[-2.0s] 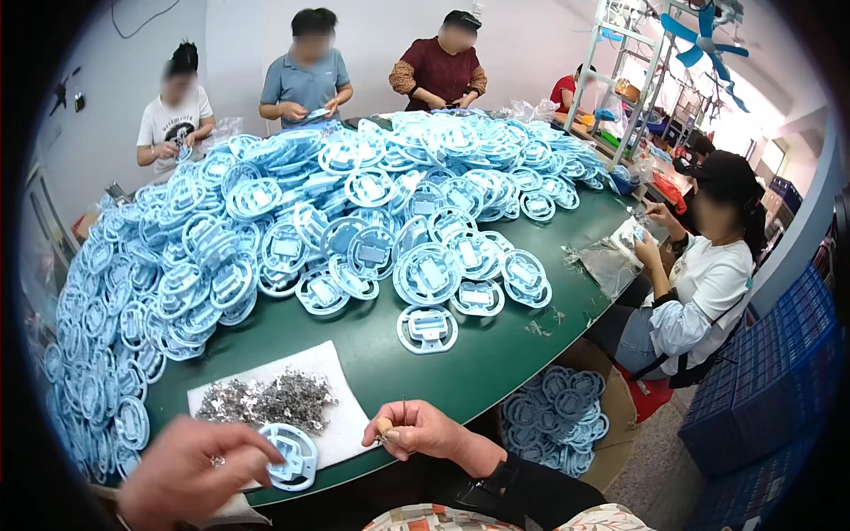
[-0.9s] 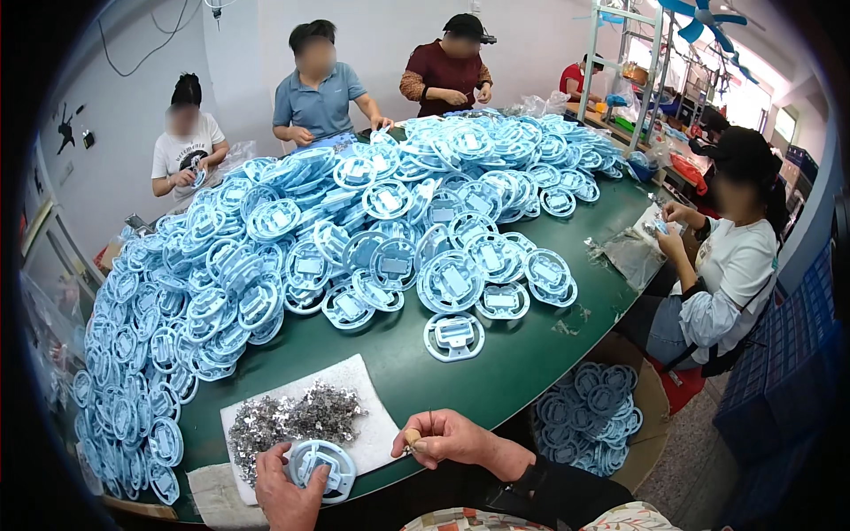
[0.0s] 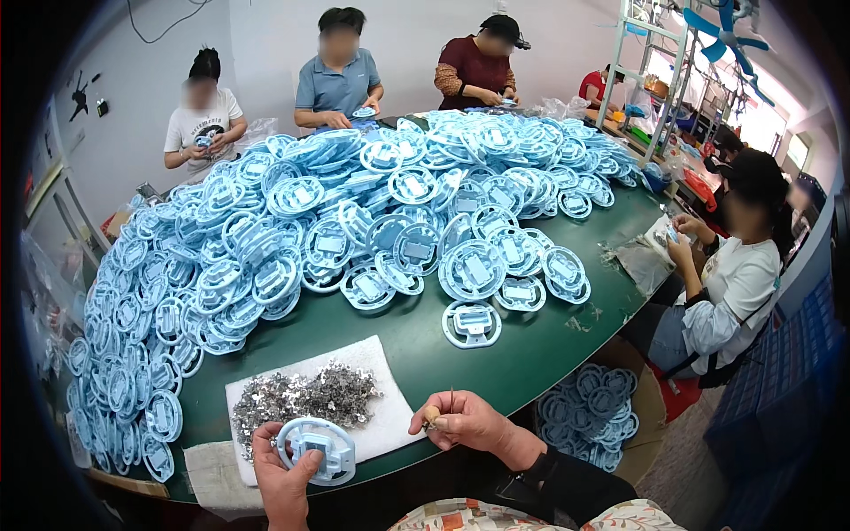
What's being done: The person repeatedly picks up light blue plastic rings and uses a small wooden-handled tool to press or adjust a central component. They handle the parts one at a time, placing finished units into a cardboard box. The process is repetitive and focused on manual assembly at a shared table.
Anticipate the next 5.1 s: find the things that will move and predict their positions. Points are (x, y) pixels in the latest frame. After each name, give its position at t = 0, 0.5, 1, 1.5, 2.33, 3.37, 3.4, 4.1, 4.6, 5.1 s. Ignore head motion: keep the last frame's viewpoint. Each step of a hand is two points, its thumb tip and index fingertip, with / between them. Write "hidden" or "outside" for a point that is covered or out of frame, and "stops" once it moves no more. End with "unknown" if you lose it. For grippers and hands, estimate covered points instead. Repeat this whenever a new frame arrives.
light blue plastic ring: (316, 451) (356, 442) (359, 445) (363, 459) (369, 460) stops
thin metal pick tool: (452, 400) (452, 398) (409, 409) (406, 429) hidden hidden hidden hidden hidden hidden
left hand: (321, 453)/(282, 424) (338, 451)/(329, 415) (347, 458)/(330, 423) (356, 455)/(346, 424) (363, 461)/(351, 429) stops
right hand: (434, 420)/(429, 422) (437, 431)/(430, 429) (394, 435)/(396, 434) (387, 440)/(391, 434) (381, 443)/(372, 433) (401, 447)/(369, 434) (398, 446)/(367, 430) (379, 442)/(381, 432) (390, 442)/(360, 428) (412, 446)/(367, 440)

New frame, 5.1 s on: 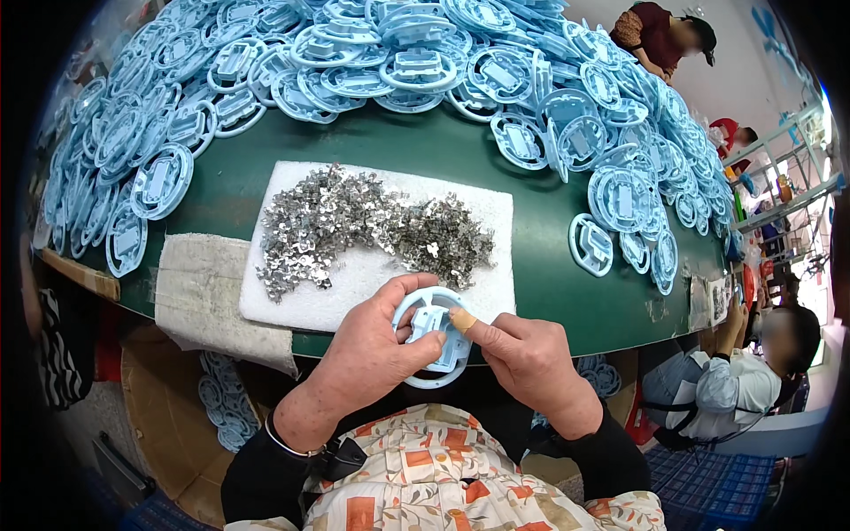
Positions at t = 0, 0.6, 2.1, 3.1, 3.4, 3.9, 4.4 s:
light blue plastic ring: (433, 337) (432, 338) (433, 339) (435, 338) (432, 339) (431, 338) (465, 356)
left hand: (440, 338)/(432, 287) (437, 337)/(431, 285) (439, 339)/(433, 288) (440, 338)/(435, 287) (440, 337)/(432, 288) (430, 340)/(432, 278) (443, 340)/(471, 283)
right hand: (490, 342)/(455, 313) (472, 346)/(451, 313) (480, 342)/(461, 313) (488, 337)/(467, 315) (495, 339)/(470, 316) (495, 321)/(500, 303) (491, 328)/(472, 330)

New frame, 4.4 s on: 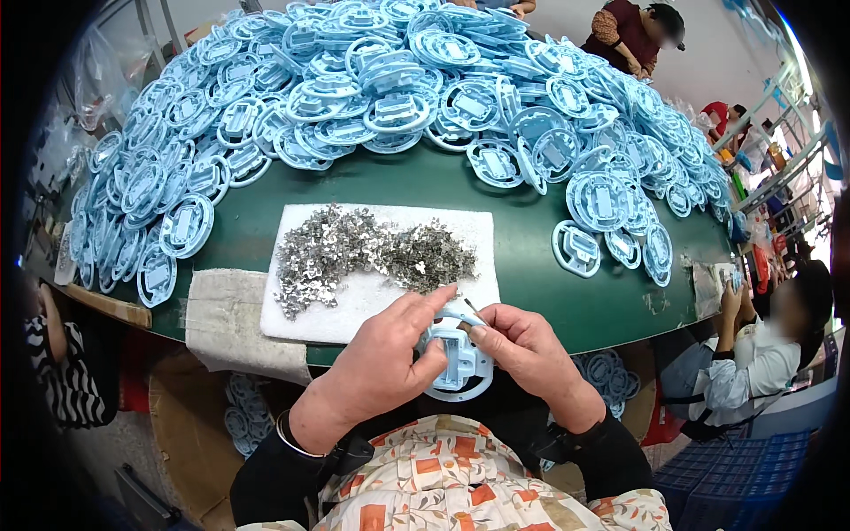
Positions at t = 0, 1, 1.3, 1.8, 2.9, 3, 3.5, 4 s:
light blue plastic ring: (454, 356) (417, 341) (455, 353) (437, 374) (447, 381) (450, 378) (445, 354) (443, 358)
thin metal pick tool: (475, 311) hidden hidden hidden hidden hidden hidden (468, 348)
left hand: (432, 343)/(453, 291) (408, 314)/(438, 296) (425, 349)/(429, 309) (434, 356)/(434, 352) (463, 324)/(459, 329) (462, 322)/(457, 328) (439, 325)/(450, 315) (443, 326)/(447, 317)
right hand: (474, 329)/(461, 334) (440, 392)/(432, 353) (487, 394)/(484, 375) (496, 298)/(498, 289) (484, 333)/(487, 318) (483, 330)/(487, 315) (500, 339)/(501, 333) (479, 356)/(485, 352)

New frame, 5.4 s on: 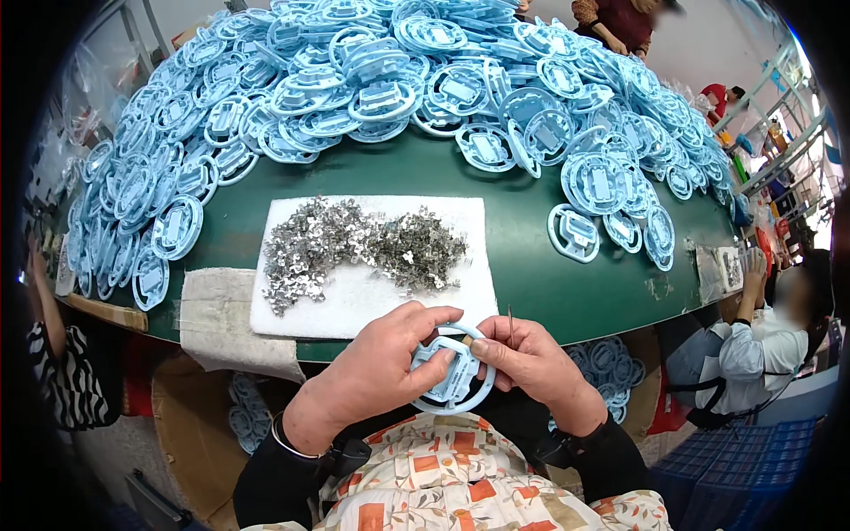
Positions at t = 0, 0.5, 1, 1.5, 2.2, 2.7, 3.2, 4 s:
light blue plastic ring: (452, 369) (392, 347) (396, 349) (395, 396) (347, 393) (404, 365) (426, 346) (423, 350)
thin metal pick tool: (510, 327) (491, 335) (472, 302) (429, 313) (367, 328) (465, 280) (478, 322) (429, 342)
left hand: (443, 358)/(452, 314) (385, 320)/(434, 323) (390, 324)/(431, 331) (369, 370)/(395, 341) (339, 334)/(358, 349) (385, 325)/(401, 315) (410, 316)/(420, 303) (411, 311)/(416, 303)
right hand: (475, 342)/(470, 353) (439, 339)/(443, 307) (428, 334)/(427, 322) (408, 315)/(403, 299) (371, 332)/(371, 321) (429, 311)/(430, 313) (452, 329)/(457, 327) (442, 339)/(439, 327)

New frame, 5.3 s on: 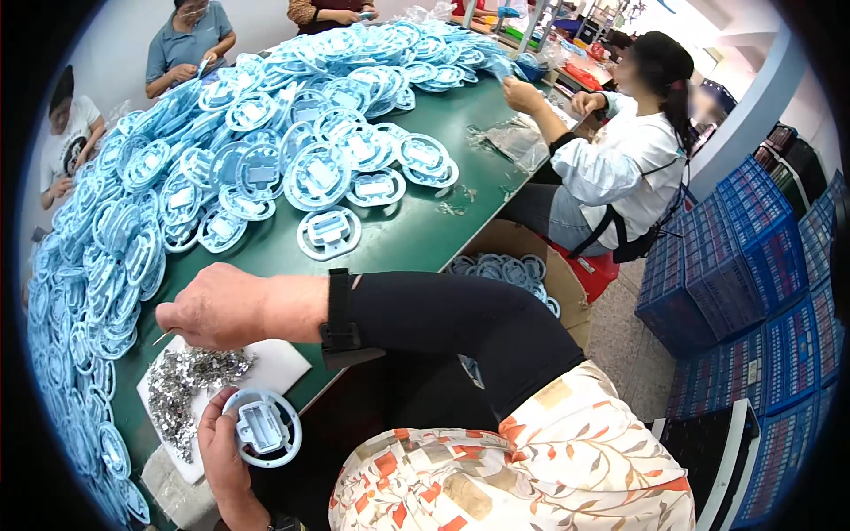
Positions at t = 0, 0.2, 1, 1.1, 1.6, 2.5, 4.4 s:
light blue plastic ring: (262, 427) (269, 430) (281, 423) (281, 423) (282, 421) (279, 418) (292, 400)
thin metal pick tool: (163, 337) (188, 363) hidden hidden hidden hidden hidden
left hand: (229, 410)/(233, 390) (232, 411)/(238, 395) (243, 403)/(251, 390) (243, 403)/(251, 390) (242, 400)/(252, 388) (240, 396)/(253, 381) (253, 398)/(243, 368)
right hand: (186, 335)/(184, 325) (214, 359)/(208, 351) (303, 398)/(264, 398) (304, 401)/(267, 398) (301, 397)/(265, 397) (293, 381)/(266, 384) (300, 379)/(297, 389)

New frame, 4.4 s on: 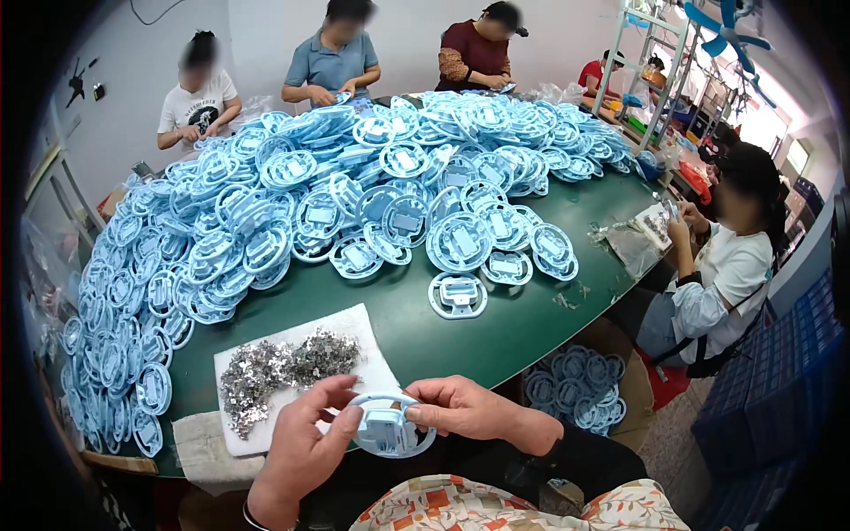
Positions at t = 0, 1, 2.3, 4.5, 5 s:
light blue plastic ring: (390, 425) (370, 415) (347, 434) (447, 378) (449, 379)
thin metal pick tool: hidden (401, 372) (372, 388) (474, 331) (475, 330)
left hand: (355, 413)/(352, 384) (334, 410)/(344, 390) (334, 418)/(362, 402) unknown
right hand: (407, 411)/(396, 418) (391, 387)/(384, 395) (357, 421)/(362, 419) (462, 350)/(441, 344) (461, 350)/(441, 344)

